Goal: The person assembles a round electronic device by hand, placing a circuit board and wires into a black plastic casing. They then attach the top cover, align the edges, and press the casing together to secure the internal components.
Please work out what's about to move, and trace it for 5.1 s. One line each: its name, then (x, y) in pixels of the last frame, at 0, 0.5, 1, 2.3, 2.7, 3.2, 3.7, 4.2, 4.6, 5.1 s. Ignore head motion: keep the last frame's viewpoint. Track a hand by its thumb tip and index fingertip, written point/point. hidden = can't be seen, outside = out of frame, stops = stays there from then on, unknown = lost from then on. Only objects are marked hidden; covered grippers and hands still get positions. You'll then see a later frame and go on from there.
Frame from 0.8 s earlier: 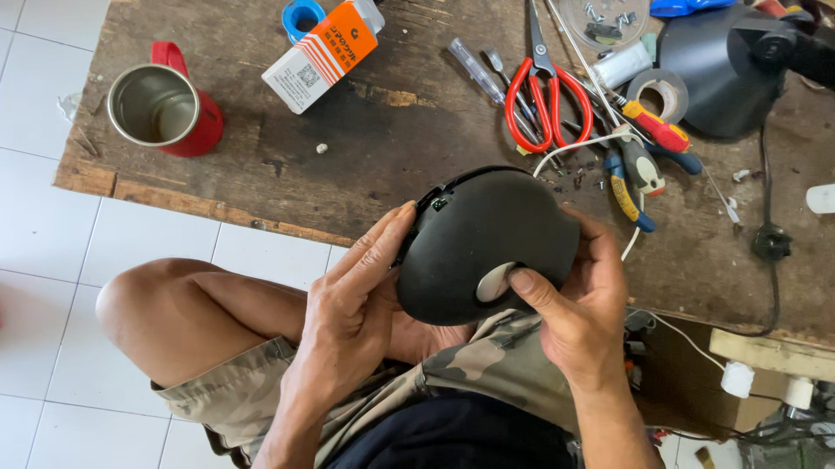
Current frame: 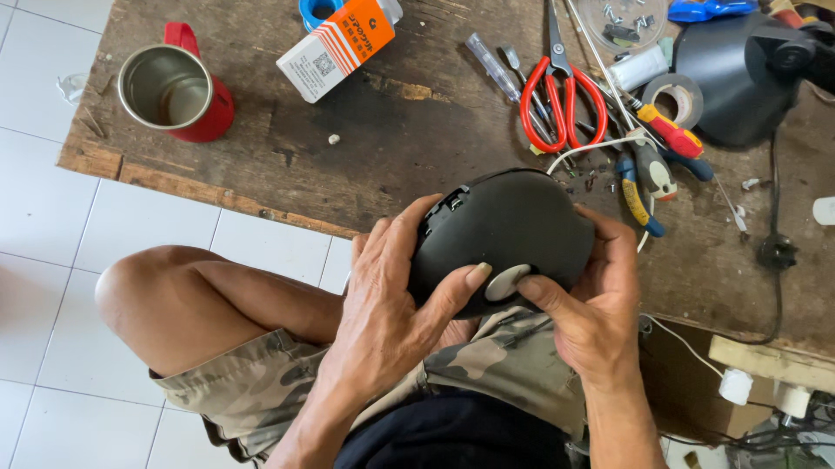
round black electronic device with silver button: (501, 242) (505, 244) (502, 244) (524, 248) (531, 242) (544, 260) (485, 213) (493, 226) stops
left hand: (479, 273)/(441, 201) (497, 279)/(467, 186) (495, 283)/(468, 180) (520, 327)/(462, 186) (525, 298)/(482, 191) (535, 335)/(503, 216) (462, 247)/(446, 203) (428, 210)/(467, 174) (417, 201)/(448, 181) (410, 196)/(444, 186)
right hand: (528, 286)/(577, 213) (533, 284)/(567, 199) (538, 278)/(567, 196) (599, 238)/(584, 185) (603, 232)/(576, 177) (620, 256)/(575, 188) (539, 198)/(550, 148) (560, 181)/(554, 143) (559, 178)/(560, 139) (562, 183)/(565, 143)

